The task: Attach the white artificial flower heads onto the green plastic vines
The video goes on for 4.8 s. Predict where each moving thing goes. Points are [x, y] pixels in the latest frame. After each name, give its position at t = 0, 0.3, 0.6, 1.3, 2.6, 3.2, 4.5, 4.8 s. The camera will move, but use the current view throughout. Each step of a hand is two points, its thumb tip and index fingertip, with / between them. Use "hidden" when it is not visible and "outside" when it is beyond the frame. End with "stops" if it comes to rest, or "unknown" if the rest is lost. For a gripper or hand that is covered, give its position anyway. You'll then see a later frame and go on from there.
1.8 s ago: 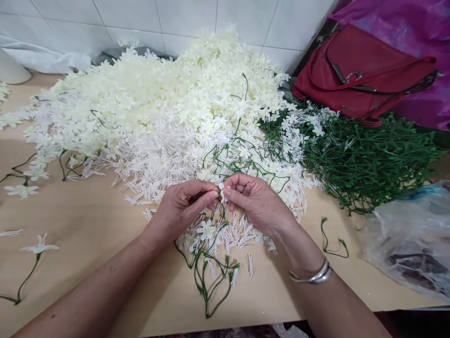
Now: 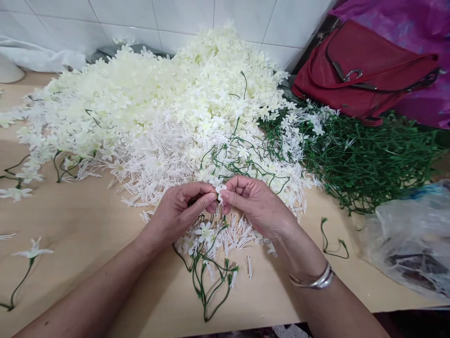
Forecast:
green plastic vine with white flowers: [214, 202] [214, 202] [214, 203] [214, 199] [171, 184] [9, 261] stops
white flower head: [219, 192] [219, 191] [218, 191] [222, 189] [185, 187] [28, 238] stops
branched green plastic vine: hidden hidden hidden hidden hidden [204, 199] [243, 191] [246, 195]
left hand: [217, 195]/[217, 204] [216, 196]/[217, 203] [217, 199]/[217, 207] [215, 191]/[218, 200] [173, 165]/[174, 166] [201, 180]/[203, 179] [243, 180]/[253, 181] [260, 178]/[266, 163]
right hand: [217, 193]/[226, 196] [215, 192]/[225, 196] [213, 197]/[226, 196] [222, 187]/[222, 184] [240, 170]/[245, 181] [218, 193]/[224, 197] [289, 179]/[276, 178] [278, 166]/[272, 161]

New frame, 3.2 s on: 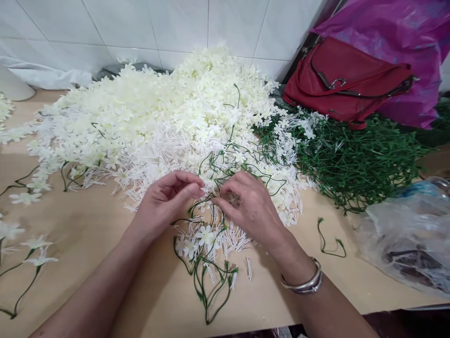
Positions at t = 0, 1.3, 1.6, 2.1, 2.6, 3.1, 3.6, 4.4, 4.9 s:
branched green plastic vine: [204, 202] [236, 192] [237, 193] [230, 199] [224, 210] [218, 205] [225, 207] [235, 210] [235, 210]
white flower head: hidden hidden hidden hidden hidden hidden [259, 211] [226, 184] [233, 190]
left hand: [201, 184]/[202, 184] [241, 183]/[250, 184] [255, 180]/[259, 166] [239, 194]/[249, 179] [220, 205]/[219, 207] [206, 202]/[210, 189] [261, 217]/[256, 207] [223, 184]/[215, 186] [227, 193]/[226, 191]
right hand: [217, 197]/[223, 200] [283, 181]/[271, 181] [270, 169]/[264, 164] [250, 184]/[249, 187] [255, 198]/[248, 197] [252, 181]/[250, 186] [268, 177]/[259, 170] [242, 191]/[243, 199] [233, 198]/[239, 207]

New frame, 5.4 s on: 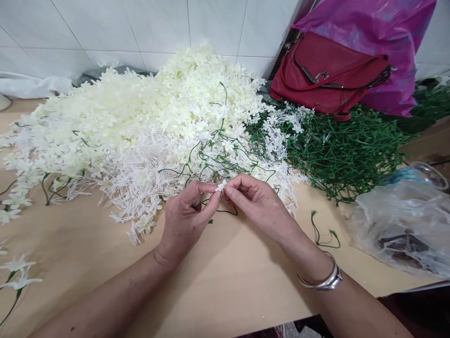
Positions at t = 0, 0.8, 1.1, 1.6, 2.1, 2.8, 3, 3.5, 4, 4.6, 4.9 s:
white flower head: [221, 187] [218, 187] [216, 185] [226, 191] [223, 187] [223, 187] [223, 186] [223, 186] [232, 184] [228, 189] [227, 191]
left hand: [215, 195]/[215, 194] [216, 188]/[211, 189] [213, 184]/[208, 186] [221, 197]/[222, 198] [219, 192]/[216, 193] [223, 192]/[217, 194] [220, 192]/[217, 194] [220, 194]/[219, 195] [209, 184]/[214, 176] [215, 188]/[213, 180] [219, 191]/[216, 186]
right hand: [224, 188]/[228, 198] [228, 197]/[229, 203] [228, 196]/[233, 201] [227, 196]/[234, 202] [224, 187]/[233, 192] [221, 188]/[233, 195] [223, 186]/[233, 194] [221, 186]/[224, 174] [231, 178]/[233, 181] [225, 187]/[228, 191] [223, 188]/[228, 193]

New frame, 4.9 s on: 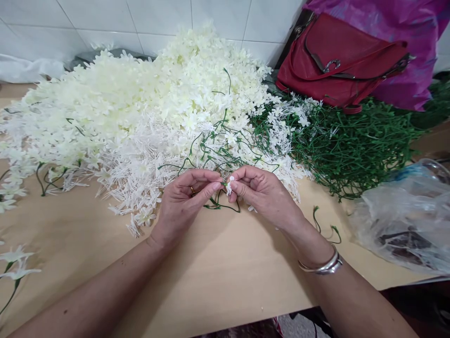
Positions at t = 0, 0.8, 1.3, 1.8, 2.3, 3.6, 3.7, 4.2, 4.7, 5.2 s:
white flower head: [230, 185] [227, 183] [225, 180] [227, 184] [231, 183] [235, 192] [236, 193] [235, 192] [232, 192] [230, 193]
left hand: [221, 185]/[218, 179] [225, 185]/[218, 184] [223, 180]/[213, 180] [223, 180]/[214, 181] [223, 186]/[224, 183] [229, 195]/[228, 198] stops
right hand: [226, 181]/[231, 187] [223, 178]/[227, 183] [228, 177]/[221, 171] [223, 184]/[222, 178] [226, 184]/[229, 182] [232, 192]/[239, 195] [232, 191]/[239, 194] [230, 192]/[238, 194] [228, 193]/[237, 195] [226, 189]/[235, 194]

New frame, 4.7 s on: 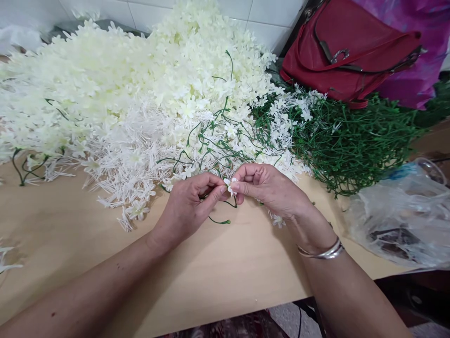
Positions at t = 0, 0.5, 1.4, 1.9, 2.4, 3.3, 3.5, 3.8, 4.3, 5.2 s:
white flower head: [231, 186] [228, 187] [229, 184] [228, 176] [233, 185] [231, 177] hidden hidden hidden hidden
white flower head: hidden hidden hidden hidden hidden [241, 191] [241, 189] [241, 173] [225, 176] [221, 180]
left hand: [225, 188]/[225, 191] [224, 189]/[224, 193] [227, 188]/[225, 191] [222, 179]/[222, 181] [225, 185]/[227, 188] [222, 187]/[222, 172] [208, 180]/[213, 180] [219, 184]/[231, 178] [222, 184]/[221, 188] [218, 188]/[212, 191]
right hand: [226, 187]/[235, 189] [225, 183]/[233, 188] [225, 184]/[234, 186] [234, 175]/[233, 167] [227, 185]/[234, 185] [242, 195]/[257, 190] [252, 199]/[257, 198] [249, 173]/[252, 179] [245, 171]/[243, 175] [229, 185]/[228, 173]

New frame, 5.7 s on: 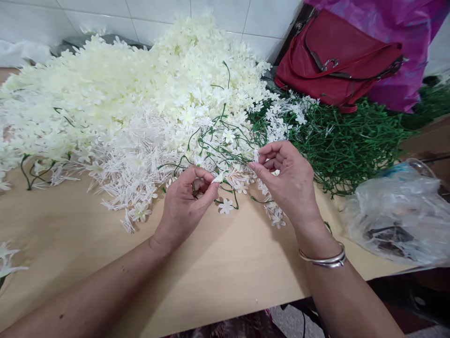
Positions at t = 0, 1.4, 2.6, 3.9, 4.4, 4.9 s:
white plastic stamen: [257, 156] [233, 178] [232, 176] [227, 180] [227, 179] [242, 165]
left hand: [217, 184]/[211, 184] [221, 181]/[214, 176] [223, 176]/[220, 171] [217, 170]/[213, 178] [223, 172]/[217, 178] [215, 170]/[212, 172]
right hand: [250, 163]/[257, 159] [221, 179]/[225, 182] [224, 174]/[223, 177] [219, 178]/[220, 183] [222, 178]/[221, 182] [236, 168]/[231, 160]

